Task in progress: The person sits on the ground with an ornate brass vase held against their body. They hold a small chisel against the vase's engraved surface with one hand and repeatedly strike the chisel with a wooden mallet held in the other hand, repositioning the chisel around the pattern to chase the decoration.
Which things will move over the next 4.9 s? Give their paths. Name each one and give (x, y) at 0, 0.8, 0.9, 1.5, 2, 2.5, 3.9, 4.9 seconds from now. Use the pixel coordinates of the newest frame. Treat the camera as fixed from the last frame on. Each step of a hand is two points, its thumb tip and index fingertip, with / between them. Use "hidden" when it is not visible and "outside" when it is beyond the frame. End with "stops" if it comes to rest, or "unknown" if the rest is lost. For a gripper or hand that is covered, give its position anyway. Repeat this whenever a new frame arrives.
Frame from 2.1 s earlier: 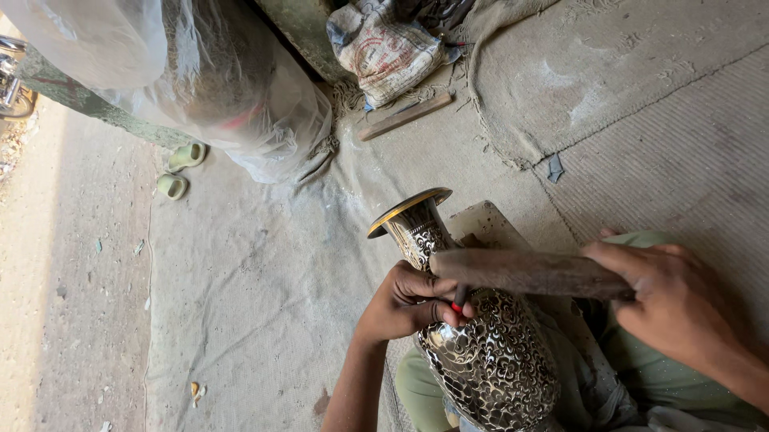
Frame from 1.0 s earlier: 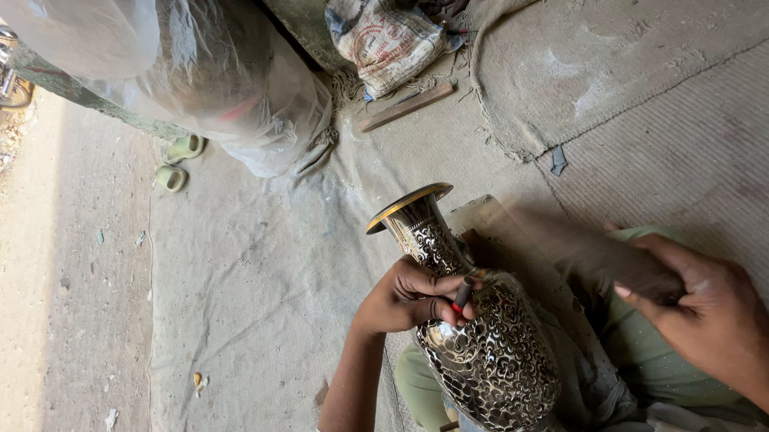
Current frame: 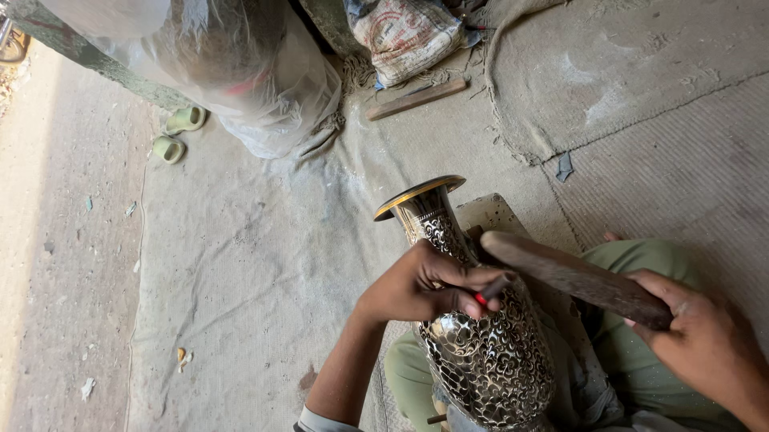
small chisel with red band: (489, 292) (510, 309) (511, 311) (514, 314) (513, 317) (515, 320) (514, 309) (520, 328)
flat wooden mallet stick: (579, 280) (634, 297) (640, 289) (667, 300) (725, 298) (640, 319) (613, 301) (665, 314)
left hand: (477, 310)/(500, 278) (491, 330)/(524, 299) (490, 331)/(526, 300) (491, 335)/(531, 304) (492, 335)/(533, 308) (492, 337)/(535, 316) (493, 327)/(528, 303) (506, 349)/(540, 317)
right hand: (635, 329)/(628, 300) (618, 315)/(619, 306) (624, 315)/(632, 310) (637, 317)/(645, 292) (643, 313)/(656, 301) (665, 326)/(659, 297) (653, 324)/(650, 307) (669, 311)/(659, 277)

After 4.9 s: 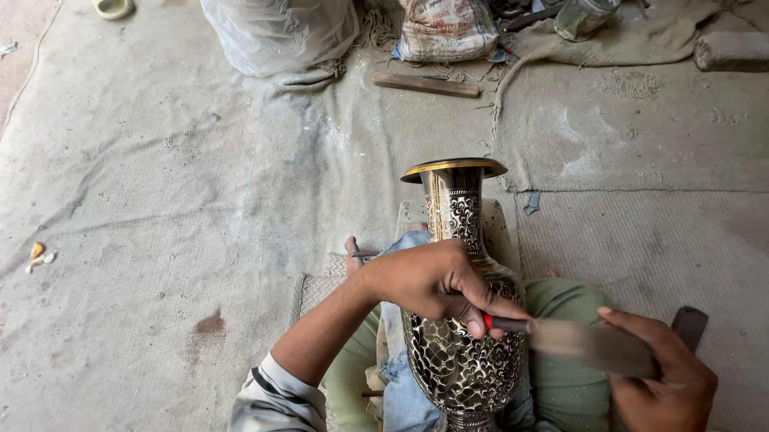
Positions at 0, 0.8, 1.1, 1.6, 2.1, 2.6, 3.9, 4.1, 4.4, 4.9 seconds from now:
small chisel with red band: (502, 324) (501, 329) (498, 328) (501, 326) (504, 324) (509, 320) (514, 312) stops
flat wooden mallet stick: (597, 347) (606, 348) (666, 372) (621, 349) (671, 361) (620, 305) (695, 332) (605, 316) (685, 305) (582, 313)
left hand: (479, 341)/(528, 319) (473, 345)/(524, 327) (471, 340)/(522, 325) (475, 339)/(526, 323) (476, 337)/(521, 323) (485, 336)/(531, 318) (493, 334)/(539, 304) (492, 332)/(532, 304) stops
right hand: (599, 345)/(604, 315) (607, 354)/(617, 329) (604, 348)/(616, 347) (606, 371)/(610, 337) (608, 350)/(622, 348) (589, 325)/(618, 297) (590, 326)/(601, 330) (587, 326)/(600, 312) (588, 319)/(605, 306) (588, 329)/(605, 307)

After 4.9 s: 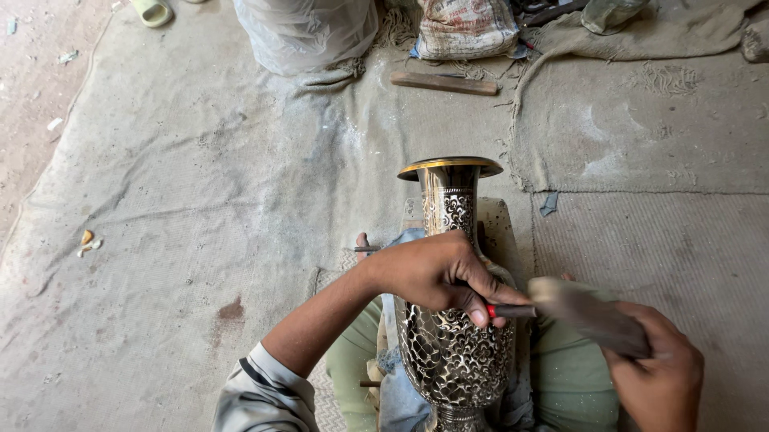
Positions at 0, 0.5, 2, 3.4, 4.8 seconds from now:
small chisel with red band: (506, 311) (506, 309) (503, 315) (455, 280) (411, 277)
flat wooden mallet stick: (591, 318) (684, 321) (704, 358) (526, 249) (485, 227)
left hand: (483, 329)/(527, 306) (483, 328)/(529, 305) (480, 336)/(528, 307) (448, 299)/(470, 260) (409, 296)/(423, 258)
right hand: (598, 335)/(615, 313) (585, 325)/(603, 313) (607, 326)/(639, 322) (539, 291)/(548, 256) (533, 259)/(531, 229)

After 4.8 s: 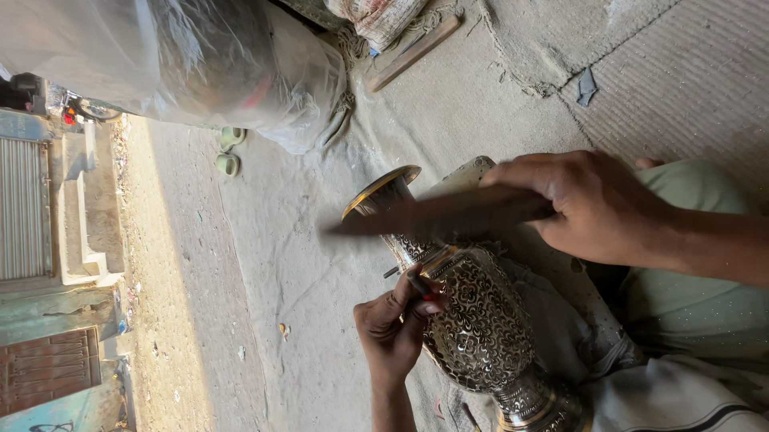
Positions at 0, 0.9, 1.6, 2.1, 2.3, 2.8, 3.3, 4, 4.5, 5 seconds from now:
small chisel with red band: (422, 288) (416, 288) (426, 289) (434, 279) (361, 267) (373, 251) (458, 312) (459, 313) (453, 317) (449, 324)
flat wooden mallet stick: (451, 215) (433, 197) (445, 249) (483, 224) (506, 228) (534, 231) (553, 243) (515, 271) (535, 236) (511, 299)
left hand: (434, 301)/(418, 269) (431, 302)/(414, 269) (441, 297)/(436, 288) (442, 289)/(430, 261) (372, 272)/(351, 253) (377, 256)/(362, 240) (469, 330)/(449, 287) (464, 320)/(463, 295) (455, 324)/(455, 301) (447, 320)/(460, 312)
right hand: (521, 211)/(493, 189) (505, 215)/(489, 203) (539, 219)/(493, 204) (563, 243)/(543, 226) (531, 296)/(565, 265) (534, 299)/(537, 270) (583, 295)/(603, 255) (590, 281)/(566, 259) (571, 292)/(576, 270) (592, 309)/(574, 289)

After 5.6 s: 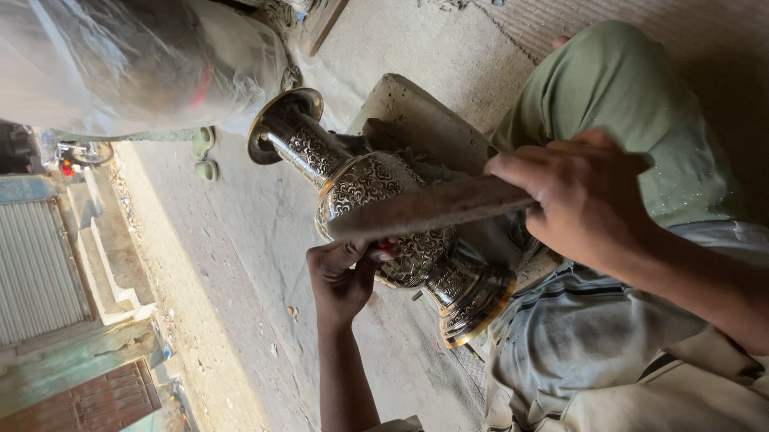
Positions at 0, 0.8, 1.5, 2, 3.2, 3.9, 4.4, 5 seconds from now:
small chisel with red band: (384, 244) (390, 231) (394, 235) (393, 241) (393, 242) (432, 221) (418, 247) (429, 239)
flat wooden mallet stick: (439, 206) (460, 181) (474, 154) (458, 206) (472, 202) (528, 155) (506, 171) (540, 156)
left hand: (384, 242)/(387, 230) (394, 239)/(392, 208) (395, 244)/(392, 213) (393, 248)/(396, 222) (393, 248)/(395, 221) (425, 245)/(434, 202) (412, 257)/(417, 223) (429, 251)/(424, 224)
right hand: (512, 191)/(496, 180) (518, 187)/(503, 173) (509, 189)/(506, 168) (522, 203)/(505, 181) (533, 204)/(518, 188) (538, 182)/(543, 161) (549, 192)/(538, 155) (546, 198)/(541, 181)

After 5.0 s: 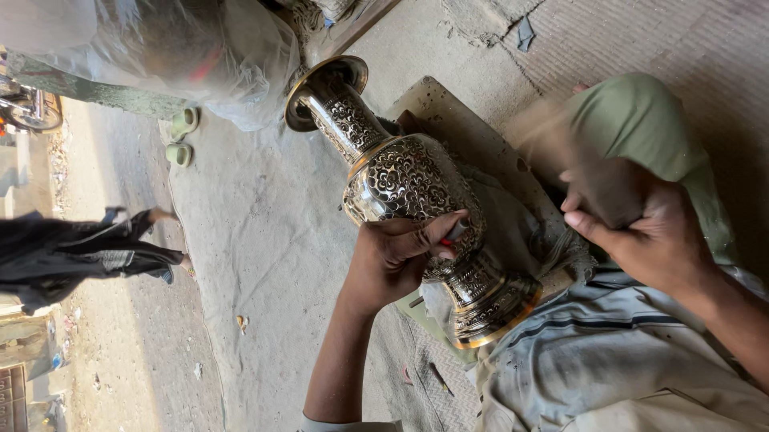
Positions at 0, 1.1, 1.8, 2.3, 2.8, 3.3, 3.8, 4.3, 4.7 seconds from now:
small chisel with red band: (452, 236) (441, 245) (449, 242) (441, 242) (435, 237) (451, 234) (446, 238) stops
flat wooden mallet stick: (577, 170) (532, 226) (580, 197) (532, 219) (653, 139) (557, 179) (522, 199) (586, 159) (587, 155)
left hand: (444, 252)/(454, 217) (430, 256)/(456, 234) (427, 256)/(455, 222) (417, 257)/(453, 223) (417, 255)/(442, 214) (427, 251)/(462, 210) (426, 254)/(458, 213) (425, 253)/(453, 216) (434, 254)/(452, 215)
right hand: (574, 213)/(576, 194) (586, 228)/(566, 200) (571, 223)/(584, 205) (579, 232)/(565, 200) (573, 211)/(584, 201) (578, 214)/(584, 177) (570, 219)/(562, 181) (557, 206)/(573, 196) (556, 211)/(563, 188)

